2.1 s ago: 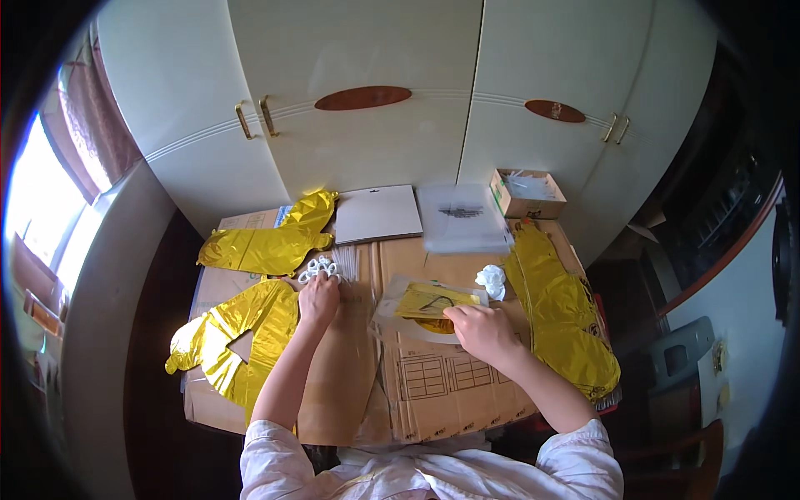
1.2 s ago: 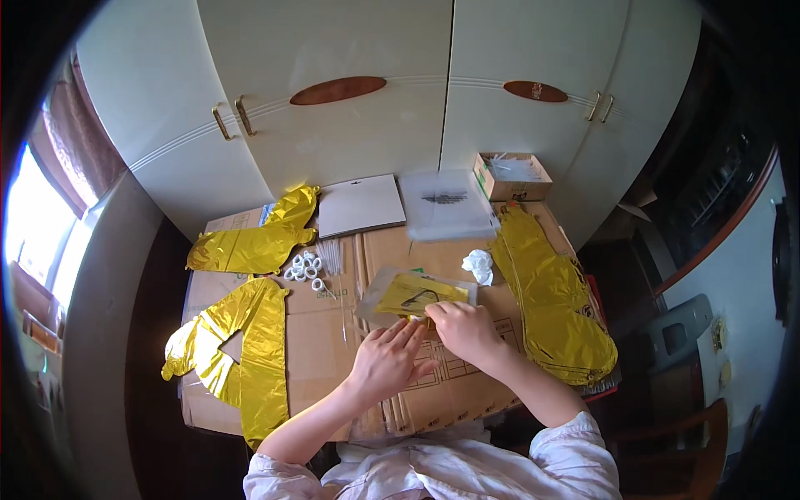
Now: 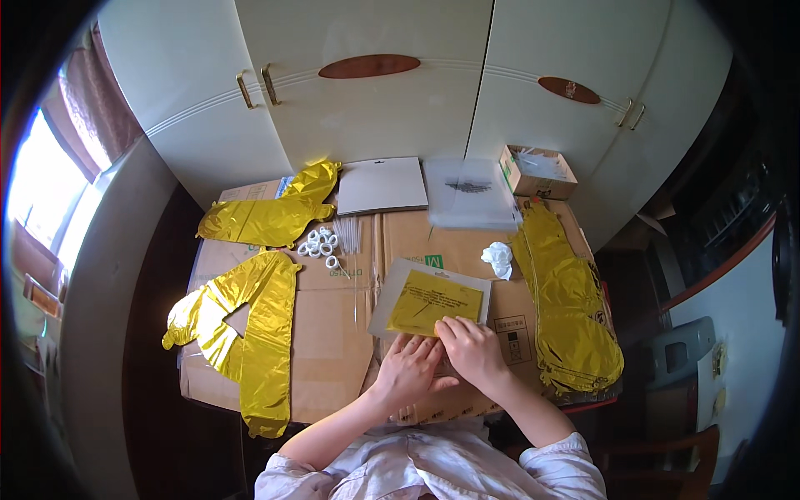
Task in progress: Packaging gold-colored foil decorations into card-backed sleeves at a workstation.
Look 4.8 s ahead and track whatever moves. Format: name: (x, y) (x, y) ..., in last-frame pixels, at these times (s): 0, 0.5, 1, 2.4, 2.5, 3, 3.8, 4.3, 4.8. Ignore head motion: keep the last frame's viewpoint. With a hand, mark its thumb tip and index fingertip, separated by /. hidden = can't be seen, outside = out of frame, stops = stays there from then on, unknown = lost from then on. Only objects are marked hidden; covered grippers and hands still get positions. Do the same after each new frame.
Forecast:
clear card-backed sleeve with folded gold foil: (432, 304) (434, 322) (434, 322) (432, 325) (432, 324) (433, 324) (436, 327) stops
clear plastic straw: hidden hidden hidden hidden hidden (364, 328) (392, 382) (390, 349) (390, 344)
left hand: (451, 378)/(438, 344) (345, 284)/(343, 285) (339, 238)/(334, 234) (344, 244)/(340, 239) (342, 240)/(339, 237) (357, 351)/(348, 354) (382, 407)/(378, 406) (391, 375)/(384, 377) (382, 372)/(382, 366)
right hand: (449, 336)/(445, 325) (427, 361)/(433, 332) (402, 342)/(408, 302) (408, 343)/(411, 308) (407, 343)/(408, 310) (407, 358)/(401, 337) (406, 366)/(403, 347) (407, 370)/(404, 350) (410, 371)/(406, 353)

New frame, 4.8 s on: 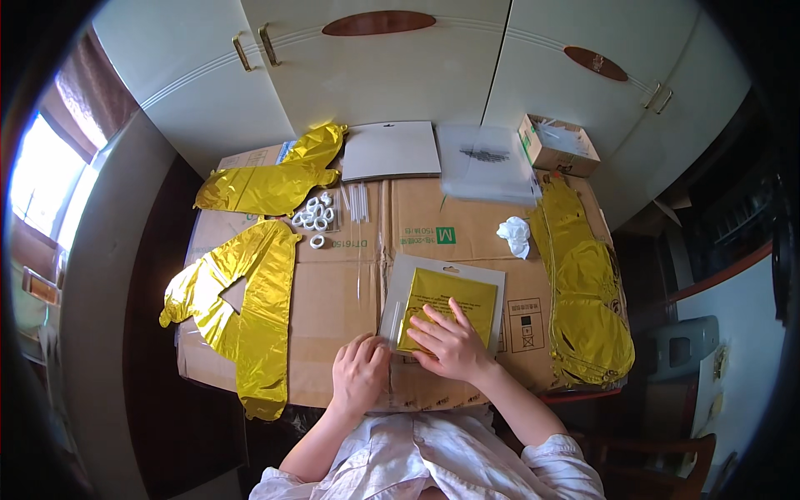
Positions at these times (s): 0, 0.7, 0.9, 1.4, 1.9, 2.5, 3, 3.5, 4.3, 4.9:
clear card-backed sleeve with folded gold foil: (445, 310) (462, 329) (463, 332) (463, 333) (463, 334) (463, 334) (463, 333) (466, 345) (454, 354) (456, 355)
clear plastic straw: (395, 322) (419, 344) (420, 352) (420, 352) (420, 352) (420, 352) (420, 351) (421, 357) (409, 367) (410, 364)
left hand: (386, 352)/(385, 347) (400, 394)/(409, 379) (398, 402)/(408, 386) (401, 399)/(412, 390) (396, 393)/(410, 381) (405, 397)/(416, 382) (398, 397)/(413, 381) (401, 407)/(415, 390) (404, 414)/(408, 403) (400, 410)/(408, 391)
right hand: (415, 352)/(412, 333) (430, 390)/(434, 388) (420, 404)/(422, 398) (419, 405)/(423, 401) (420, 404)/(424, 395) (453, 409)/(459, 408) (415, 406)/(415, 396) (564, 396)/(557, 398) (507, 404)/(509, 385) (506, 397)/(502, 381)

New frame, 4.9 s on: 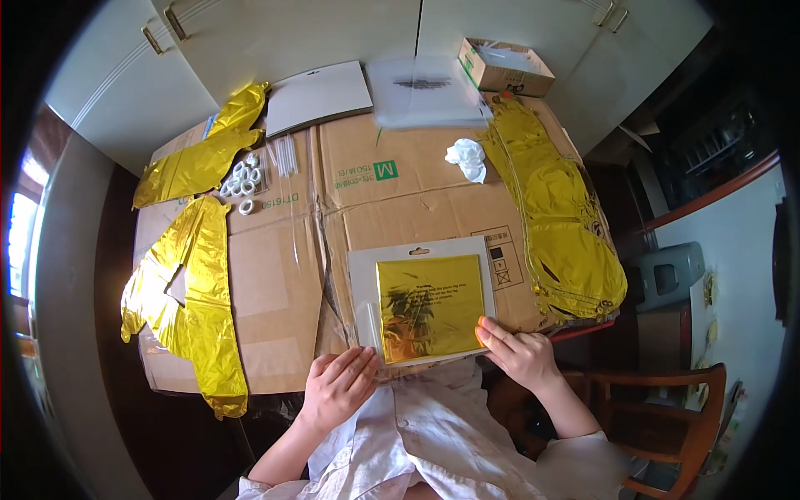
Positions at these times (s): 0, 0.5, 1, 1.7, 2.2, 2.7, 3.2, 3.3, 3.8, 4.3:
clear card-backed sleeve with folded gold foil: (422, 306) (426, 313) (424, 310) (424, 310) (426, 308) (425, 307) (431, 306) (432, 306) (427, 331) (412, 290)
left hand: (372, 381)/(375, 358) (377, 379)/(381, 374) (374, 375)/(374, 376) (367, 370)/(364, 374) (436, 396)/(449, 368) (411, 391)/(395, 342) (392, 390)/(371, 341) (393, 387)/(372, 341) (378, 385)/(360, 344) (351, 305)/(338, 268)
right hand: (490, 347)/(481, 329) (483, 355)/(486, 339) (483, 352)/(495, 352) (484, 345)/(495, 348) (482, 347)/(478, 339) (493, 347)/(490, 338) (499, 340)/(502, 342) (500, 340)/(503, 343) (489, 356)/(486, 354) (477, 293)/(481, 272)

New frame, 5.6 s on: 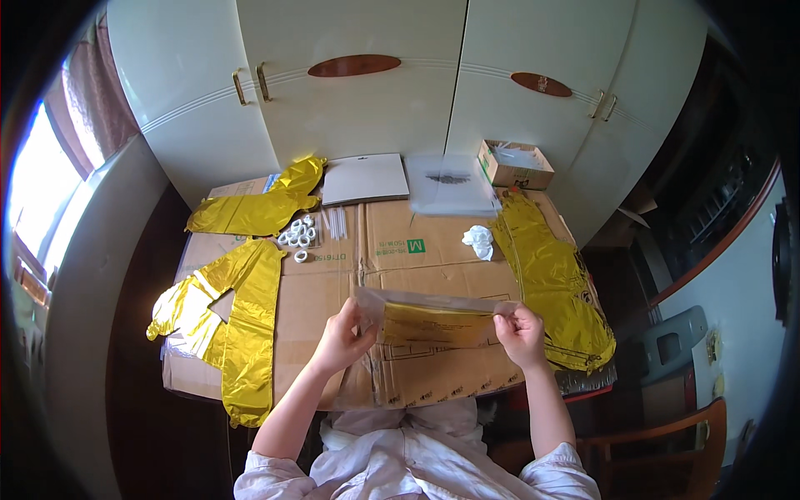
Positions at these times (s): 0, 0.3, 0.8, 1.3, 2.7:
clear card-backed sleeve with folded gold foil: (435, 321) (435, 316) (442, 339) (501, 448) hidden
left hand: (375, 327)/(367, 316) (381, 340)/(369, 329) (386, 348)/(374, 347) (436, 441)/(455, 397) (365, 435)/(372, 438)
right hand: (492, 318)/(493, 314) (487, 309)/(484, 307) (497, 326)/(491, 319) (550, 460)/(549, 456) (433, 403)/(415, 416)

